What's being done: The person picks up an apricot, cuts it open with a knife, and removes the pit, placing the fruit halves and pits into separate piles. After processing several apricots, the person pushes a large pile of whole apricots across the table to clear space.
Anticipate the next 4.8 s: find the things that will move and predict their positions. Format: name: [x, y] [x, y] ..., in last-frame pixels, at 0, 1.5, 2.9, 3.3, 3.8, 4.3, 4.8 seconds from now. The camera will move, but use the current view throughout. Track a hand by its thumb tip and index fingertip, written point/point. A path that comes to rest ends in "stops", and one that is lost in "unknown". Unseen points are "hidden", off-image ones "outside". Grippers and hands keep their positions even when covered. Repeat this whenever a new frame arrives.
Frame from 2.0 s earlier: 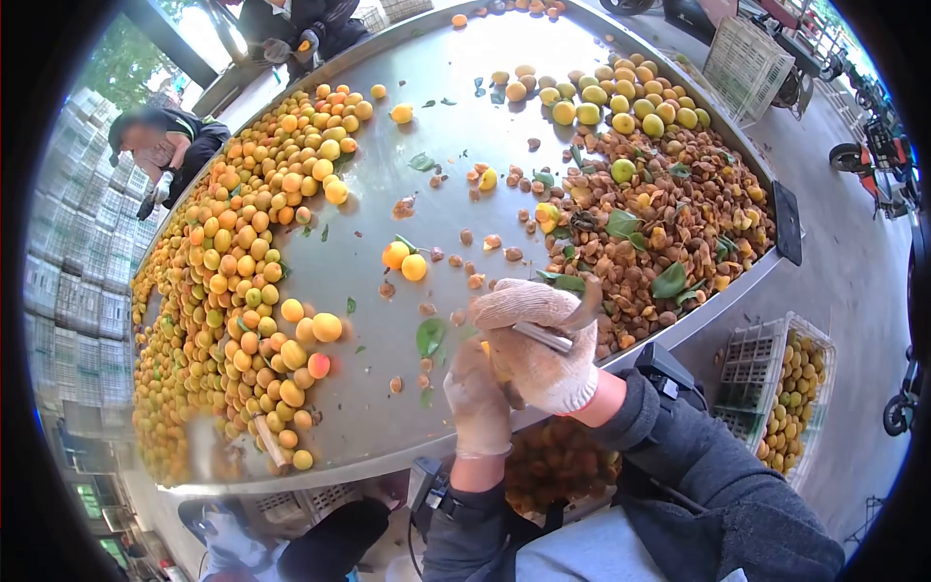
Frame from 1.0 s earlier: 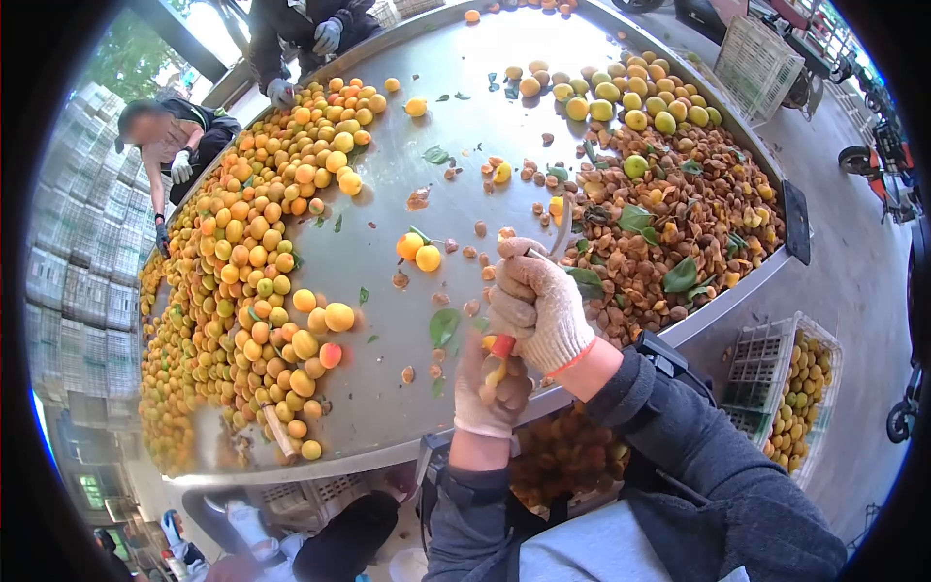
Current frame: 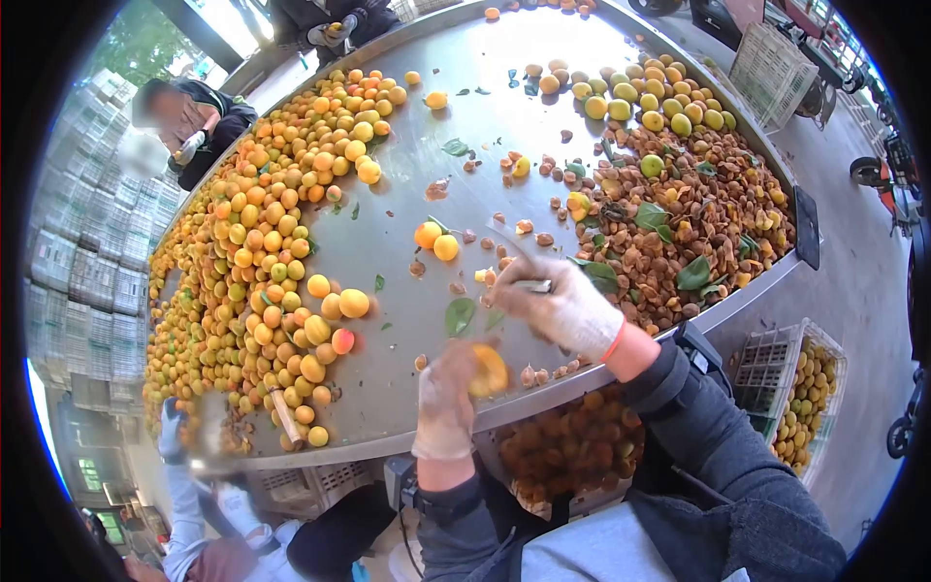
curved knife with red handle end: [532, 274] [492, 348] [548, 287] [537, 287] [606, 244] [600, 240] [522, 305]
small yellow apricot: [447, 247] [444, 338] [465, 337] [485, 327] [486, 341] [522, 342] [469, 329]
left hand: [473, 362]/[491, 342] [433, 348]/[443, 313] [480, 350]/[452, 310] [482, 335]/[467, 299] [462, 326]/[478, 304] [503, 313]/[519, 300] [445, 313]/[457, 296]
right hand: [502, 297]/[497, 298] [490, 363]/[484, 359] [512, 335]/[501, 325] [500, 322]/[487, 304] [555, 241]/[543, 224] [552, 240]/[546, 223] [506, 295]/[493, 278]

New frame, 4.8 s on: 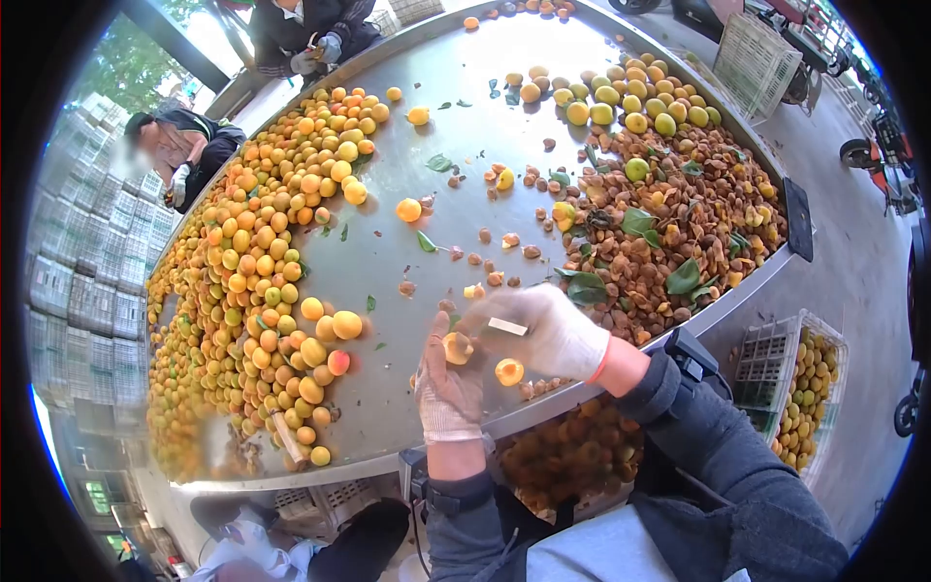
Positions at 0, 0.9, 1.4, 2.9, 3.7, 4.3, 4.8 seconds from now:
curved knife with red handle end: [506, 324] [533, 286] [544, 289] [486, 357] [476, 365] [476, 360] [505, 327]
small yellow apricot: [458, 348] [506, 366] hidden hidden hidden hidden hidden
large yellow-orange apricot: [348, 324] [348, 324] [349, 322] [451, 344] [457, 355] [458, 353] [474, 341]
left hand: [434, 333]/[445, 315] [516, 375]/[494, 359] [357, 334]/[346, 304] [467, 348]/[434, 312] [495, 370]/[445, 323] [491, 364]/[450, 327] [492, 350]/[452, 315]
right hand: [489, 316]/[475, 299] [520, 292]/[524, 282] [528, 291]/[525, 283] [480, 365]/[478, 361] [483, 395]/[477, 387] [487, 390]/[480, 388] [482, 367]/[478, 310]

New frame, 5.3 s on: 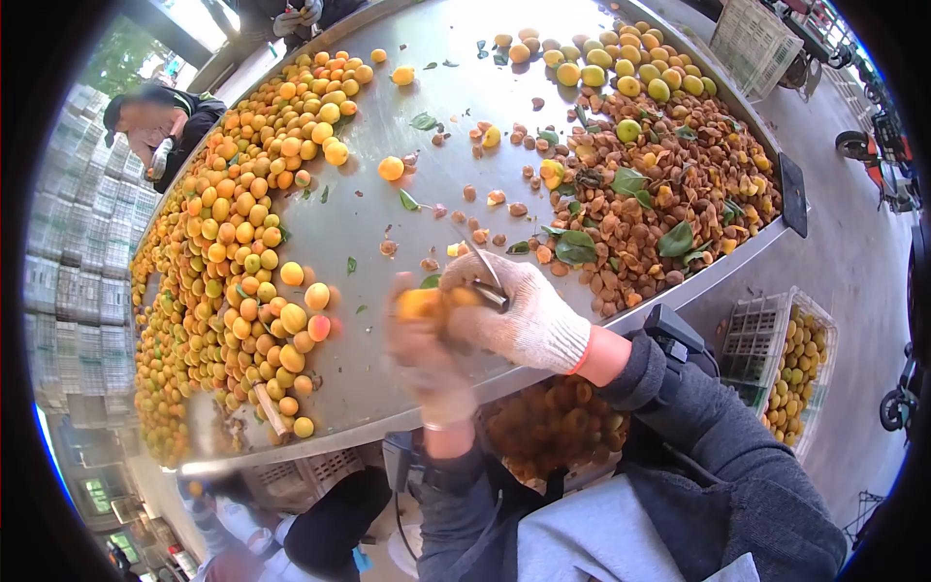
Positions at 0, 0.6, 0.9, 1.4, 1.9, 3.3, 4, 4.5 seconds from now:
curved knife with red handle end: [492, 284] [536, 266] [536, 248] [582, 203] [575, 258] [516, 246] [483, 321] [475, 324]
large yellow-orange apricot: [433, 304] [496, 301] [495, 275] [462, 323] [505, 338] hidden hidden hidden
pale orange apricot: [317, 297] [317, 297] [317, 297] [317, 297] [317, 297] [315, 294] [397, 307] [419, 297]
left hand: [422, 314]/[408, 284] [392, 309]/[415, 298] [461, 364]/[500, 332] [421, 312]/[461, 292] [471, 305]/[498, 295] [323, 301]/[304, 281] [381, 320]/[388, 280] [401, 315]/[411, 271]
right hand: [454, 316]/[446, 286] [501, 305]/[482, 287] [506, 261]/[487, 254] [526, 200]/[510, 176] [495, 275]/[473, 255] [484, 261]/[487, 226] [471, 332]/[457, 320] [472, 339]/[451, 326]

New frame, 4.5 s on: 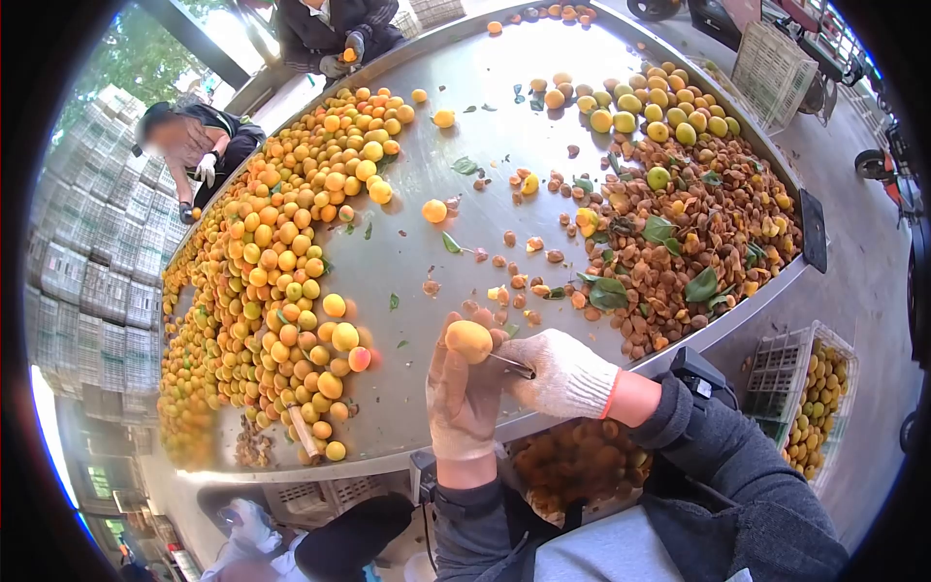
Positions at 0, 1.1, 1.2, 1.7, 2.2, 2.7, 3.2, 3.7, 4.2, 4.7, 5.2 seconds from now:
curved knife with red handle end: [515, 365] [513, 369] [514, 368] [517, 372] [538, 308] [617, 271] [610, 261] [566, 301] [512, 325] [513, 334] [512, 335]
pale orange apricot: [468, 340] [481, 354] [486, 356] [447, 366] [491, 356] [549, 284] [547, 281] [560, 262] [492, 348] [475, 348] [468, 356]
left hand: [450, 356]/[458, 315] [497, 362]/[478, 321] [506, 363]/[477, 322] [484, 380]/[456, 330] [448, 356]/[462, 328] [485, 338]/[515, 332] [508, 341]/[525, 332] [514, 358]/[549, 341] [462, 330]/[487, 295] [469, 342]/[453, 318] [458, 347]/[459, 328]
right hand: [512, 379]/[493, 367] [511, 385]/[505, 379] [512, 379]/[508, 374] [530, 397]/[516, 394] [509, 338]/[502, 332] [570, 262]/[557, 248] [565, 262]/[544, 250] [575, 241]/[556, 237] [493, 330]/[487, 313] [498, 346]/[503, 342] [513, 337]/[520, 331]

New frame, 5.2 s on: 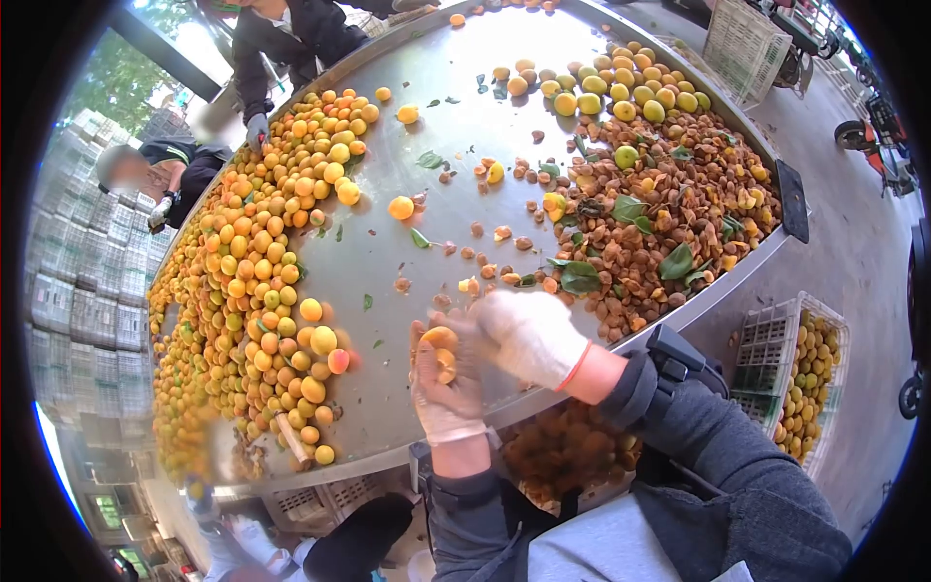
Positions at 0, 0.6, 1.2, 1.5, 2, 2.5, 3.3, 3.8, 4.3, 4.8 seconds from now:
curved knife with red handle end: [480, 326] [520, 261] [496, 307] [486, 338] [485, 360] [488, 357] [503, 340] [521, 275] [596, 235] [548, 225]
red-blushed apricot: [339, 359] [340, 359] [390, 333] [454, 335] [437, 348] [462, 348] [424, 342] [451, 352] [505, 339] [453, 328]
left hand: [428, 342]/[429, 322] [343, 355]/[323, 352] [389, 358]/[372, 317] [464, 350]/[438, 308] [453, 357]/[424, 320] [492, 359]/[447, 318] [441, 352]/[418, 320] [450, 369]/[443, 324] [494, 343]/[497, 310] [447, 327]/[449, 307]
right hand: [481, 328]/[488, 321] [490, 278]/[492, 283] [481, 336]/[472, 333] [482, 356]/[474, 348] [481, 376]/[474, 363] [491, 362]/[480, 356] [485, 374]/[474, 369] [495, 306]/[478, 318] [537, 238]/[527, 218] [520, 221]/[501, 233]

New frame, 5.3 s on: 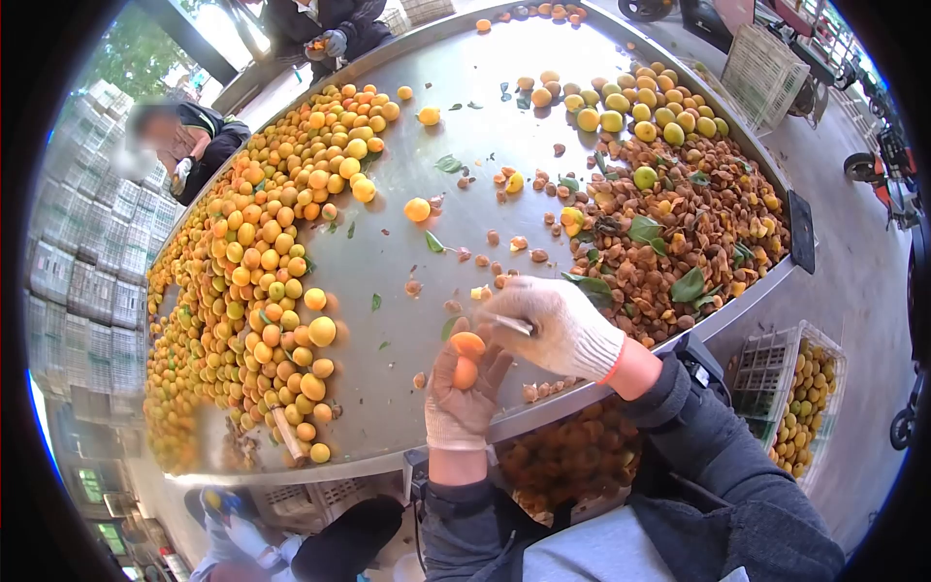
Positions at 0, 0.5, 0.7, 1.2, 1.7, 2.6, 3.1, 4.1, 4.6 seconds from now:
curved knife with red handle end: [509, 323] [507, 347] [562, 273] [578, 247] [495, 345] [489, 363] [490, 355] [544, 335] [504, 304]
red-blushed apricot: [465, 358] [474, 367] [534, 431] hidden hidden hidden hidden hidden hidden
round yellow apricot: [321, 332] [321, 332] [321, 332] [323, 326] [400, 342] [454, 352] [459, 348] [406, 354] [474, 343]
left hand: [449, 344]/[467, 328] [475, 359]/[482, 336] [540, 438]/[541, 399] [326, 338]/[316, 313] [407, 362]/[404, 325] [484, 358]/[439, 322] [487, 350]/[445, 320] [428, 365]/[389, 326] [490, 353]/[447, 319]
right hand: [501, 334]/[484, 314] [498, 358]/[488, 347] [523, 292]/[523, 298] [542, 255]/[538, 266] [488, 365]/[474, 351] [494, 363]/[480, 355] [497, 380]/[488, 389] [539, 358]/[521, 354] [475, 346]/[471, 319]

